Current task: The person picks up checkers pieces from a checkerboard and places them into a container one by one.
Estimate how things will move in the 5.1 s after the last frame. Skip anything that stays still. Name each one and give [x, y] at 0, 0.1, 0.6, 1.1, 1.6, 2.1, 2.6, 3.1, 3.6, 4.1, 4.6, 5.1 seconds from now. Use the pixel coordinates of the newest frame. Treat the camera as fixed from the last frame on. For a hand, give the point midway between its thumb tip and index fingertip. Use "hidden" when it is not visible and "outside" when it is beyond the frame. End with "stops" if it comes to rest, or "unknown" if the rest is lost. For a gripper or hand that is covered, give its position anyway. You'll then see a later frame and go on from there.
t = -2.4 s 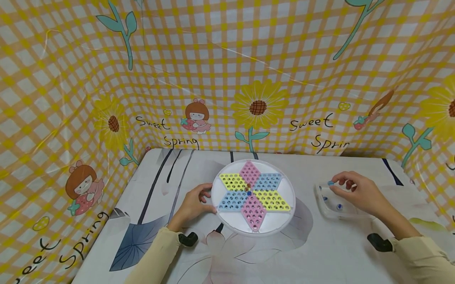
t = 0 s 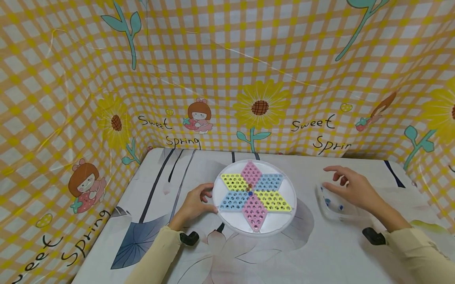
right hand: [334, 177] [332, 175] [321, 170] [311, 167] [299, 166] [281, 167] [270, 169] [263, 179] [260, 184] stops

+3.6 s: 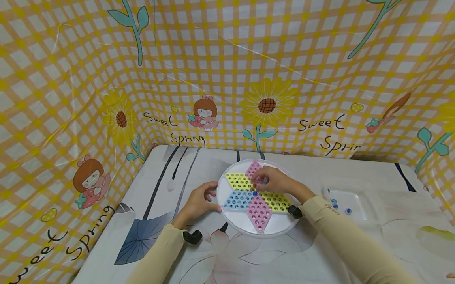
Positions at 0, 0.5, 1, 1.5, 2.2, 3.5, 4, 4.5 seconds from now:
red marble: [255, 185] [255, 185] [255, 186] [255, 185] [257, 174] [278, 173] [302, 178] [327, 180]
right hand: [266, 185] [267, 186] [267, 186] [267, 184] [269, 174] [289, 175] [313, 179] [338, 182]

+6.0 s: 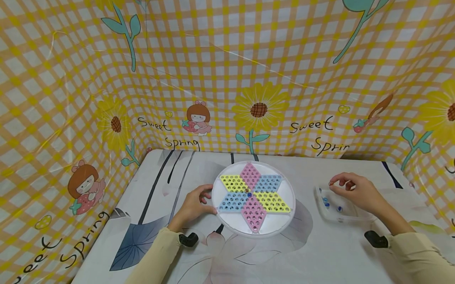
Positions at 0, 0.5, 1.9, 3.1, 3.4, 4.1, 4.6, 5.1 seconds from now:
right hand: [340, 185] [340, 185] [336, 179] [311, 172] [299, 173] [278, 178] [269, 183] [261, 188]

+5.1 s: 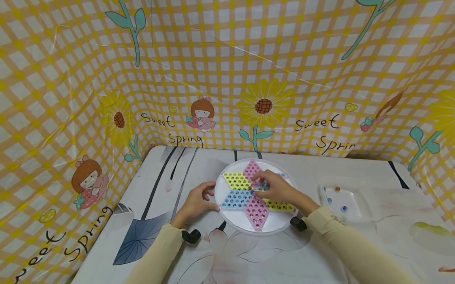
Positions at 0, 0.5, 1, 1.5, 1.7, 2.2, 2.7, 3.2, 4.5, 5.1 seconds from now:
dark blue marble: [252, 192] [252, 192] [252, 192] [253, 192] [253, 192] [255, 189] [259, 187] [264, 185] [311, 183] [337, 186]
right hand: [265, 187] [264, 192] [265, 193] [266, 193] [266, 193] [267, 191] [271, 187] [276, 186] [321, 184] [346, 187]

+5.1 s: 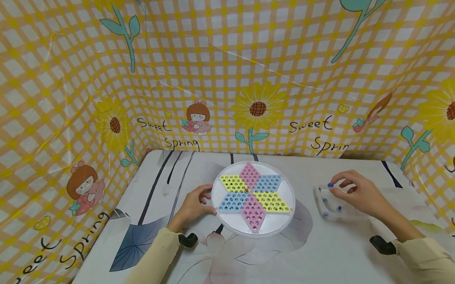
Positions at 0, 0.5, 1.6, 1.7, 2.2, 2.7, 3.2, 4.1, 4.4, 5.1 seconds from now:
dark blue marble: [331, 185] [329, 184] [326, 185] [326, 186] [332, 204] stops
right hand: [340, 186] [342, 187] [337, 187] [337, 187] [336, 183] [335, 182] [333, 180] [316, 170] [308, 170] [279, 172]

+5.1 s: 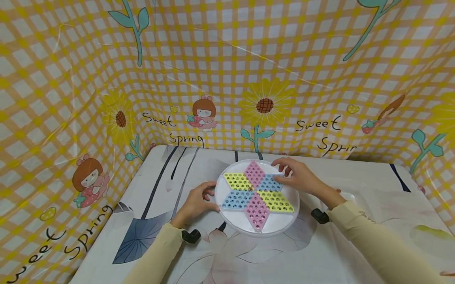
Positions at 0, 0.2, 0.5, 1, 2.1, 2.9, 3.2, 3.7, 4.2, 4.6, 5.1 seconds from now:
right hand: [284, 172] [275, 175] [268, 177] [262, 183] [262, 190] [261, 189] [260, 187] [260, 185] [260, 184] [261, 183] [265, 183]

